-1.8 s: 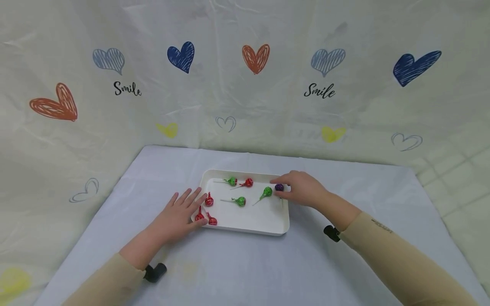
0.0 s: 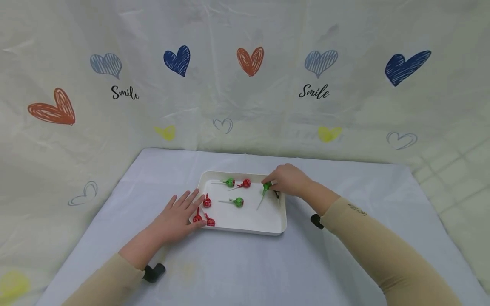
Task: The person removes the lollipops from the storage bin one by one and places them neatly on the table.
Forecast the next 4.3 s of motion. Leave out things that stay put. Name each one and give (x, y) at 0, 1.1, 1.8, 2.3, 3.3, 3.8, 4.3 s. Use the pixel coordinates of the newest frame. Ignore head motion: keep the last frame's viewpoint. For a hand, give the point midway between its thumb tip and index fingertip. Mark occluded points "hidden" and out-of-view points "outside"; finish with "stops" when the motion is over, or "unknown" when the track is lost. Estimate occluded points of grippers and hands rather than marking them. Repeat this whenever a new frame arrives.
green lollipop: (266, 187) (302, 192) (298, 206) (298, 206) (294, 207) stops
right hand: (274, 188) (309, 193) (304, 208) (307, 205) (299, 209) (300, 205) (299, 196)

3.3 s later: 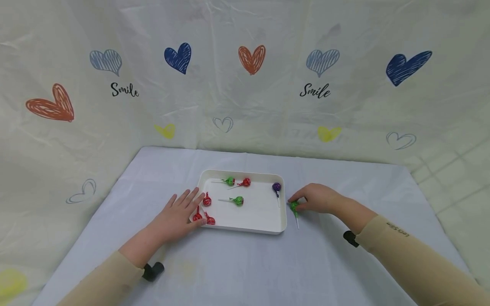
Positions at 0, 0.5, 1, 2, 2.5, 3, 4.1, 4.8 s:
right hand: (300, 208) (300, 205) (299, 195) (282, 190) stops

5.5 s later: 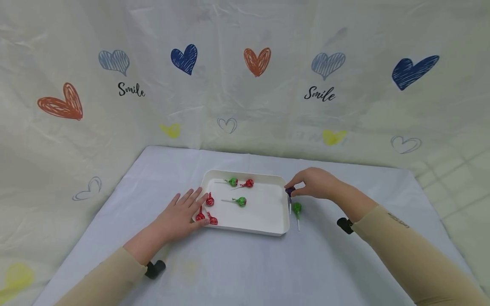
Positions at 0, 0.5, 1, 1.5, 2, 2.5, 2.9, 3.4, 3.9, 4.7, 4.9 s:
purple lollipop: (289, 191) (309, 201) (307, 208) stops
green lollipop: (240, 201) (240, 201) (240, 201) (240, 201) (240, 201) (240, 201) (240, 201) (240, 201) (240, 201) (244, 202) (251, 201)
right hand: (296, 194) (315, 204) (313, 210) (312, 207) (313, 201) (297, 195) (273, 192) (257, 197) (249, 202) (251, 205) (256, 205)

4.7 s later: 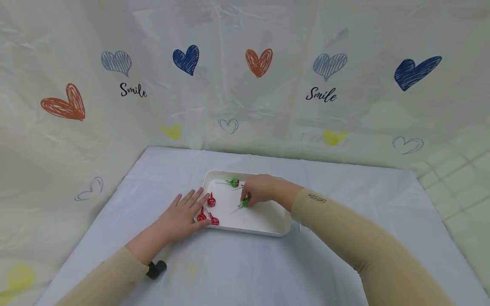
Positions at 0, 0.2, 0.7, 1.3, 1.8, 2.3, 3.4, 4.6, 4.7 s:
green lollipop: (245, 202) (252, 202) (255, 204) (254, 203) (254, 203) (258, 194) (321, 197) (318, 209) (318, 209)
right hand: (252, 205) (257, 206) (260, 205) (259, 206) (259, 206) (263, 196) (326, 200) (325, 209) (326, 207)

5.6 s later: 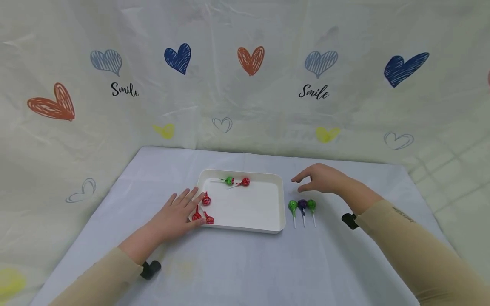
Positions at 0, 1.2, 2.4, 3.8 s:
red lollipop: (245, 182) (245, 182) (252, 191) (256, 197)
right hand: (303, 188) (257, 183) (259, 193) (260, 200)

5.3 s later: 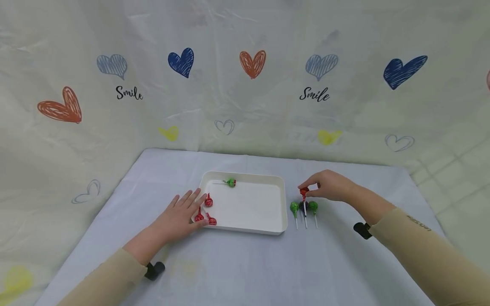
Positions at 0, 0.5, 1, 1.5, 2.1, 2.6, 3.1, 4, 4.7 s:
red lollipop: (304, 192) (327, 203) (321, 206) (321, 207) (321, 207) (321, 207) hidden hidden hidden
right hand: (311, 194) (332, 206) (327, 208) (327, 203) (317, 194) (287, 185) (259, 182) (238, 185) (238, 186)

